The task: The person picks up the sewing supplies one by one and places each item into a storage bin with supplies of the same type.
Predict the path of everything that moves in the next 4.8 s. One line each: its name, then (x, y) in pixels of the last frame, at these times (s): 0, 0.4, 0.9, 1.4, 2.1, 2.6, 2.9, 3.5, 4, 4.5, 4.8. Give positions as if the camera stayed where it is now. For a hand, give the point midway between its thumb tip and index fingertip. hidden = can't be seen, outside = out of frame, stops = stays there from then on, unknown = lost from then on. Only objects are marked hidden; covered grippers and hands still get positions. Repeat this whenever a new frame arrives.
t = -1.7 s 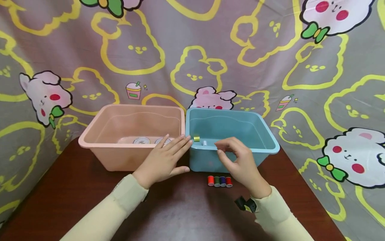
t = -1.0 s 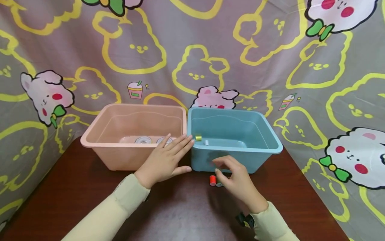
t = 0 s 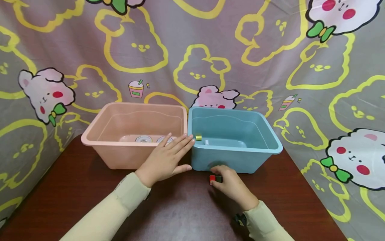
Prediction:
orange thread spool: (212, 179) (212, 179) (213, 179) (212, 177) (209, 177) (209, 174) (210, 169) (213, 162) (217, 151) (220, 137) (219, 129)
right hand: (211, 177) (211, 178) (210, 179) (209, 179) (207, 177) (207, 173) (209, 168) (214, 161) (219, 151) (222, 136) (221, 127)

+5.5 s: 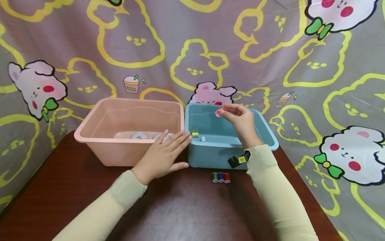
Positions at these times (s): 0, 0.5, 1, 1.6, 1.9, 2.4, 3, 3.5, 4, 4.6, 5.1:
orange thread spool: (220, 112) (217, 108) (218, 107) (215, 113) (213, 122) (232, 139) stops
right hand: (221, 108) (219, 104) (218, 103) (216, 111) (212, 118) (210, 126) (210, 123) (211, 117) (211, 112) (213, 107) (210, 114)

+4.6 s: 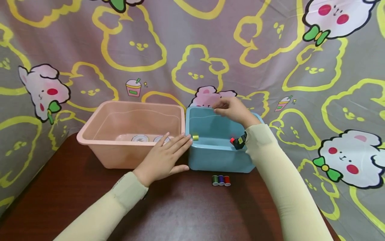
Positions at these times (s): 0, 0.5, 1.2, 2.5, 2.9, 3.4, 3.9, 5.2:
right hand: (213, 110) (211, 116) (214, 136) (214, 165) (213, 171) (213, 177) (212, 179) (209, 176)

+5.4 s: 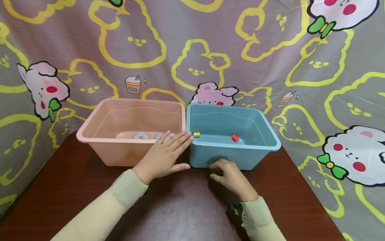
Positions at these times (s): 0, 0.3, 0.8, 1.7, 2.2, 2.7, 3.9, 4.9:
dark green thread spool: (213, 173) (212, 170) (212, 166) (214, 159) (215, 157) (218, 147) (220, 113) (215, 100)
right hand: (210, 173) (210, 170) (211, 164) (217, 157) (220, 156) (223, 145) (224, 108) (218, 96)

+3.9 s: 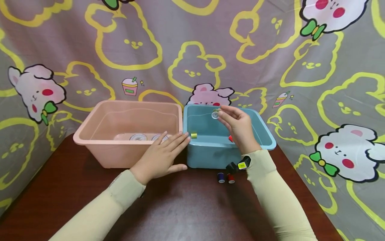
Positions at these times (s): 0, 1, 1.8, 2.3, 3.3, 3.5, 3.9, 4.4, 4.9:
dark green thread spool: (216, 114) (211, 101) (207, 114) (210, 122) (197, 139) stops
right hand: (220, 109) (214, 97) (206, 111) (209, 120) (211, 118) (211, 117) (209, 117) (207, 116) (206, 122)

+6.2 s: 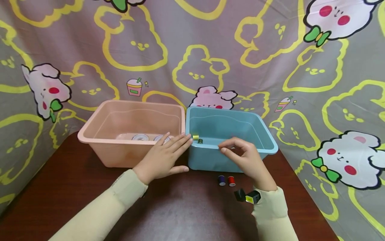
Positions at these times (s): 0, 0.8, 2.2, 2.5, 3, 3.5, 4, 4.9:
right hand: (220, 149) (221, 162) (219, 177) (219, 178) (218, 180) (217, 181) (216, 180) (214, 179)

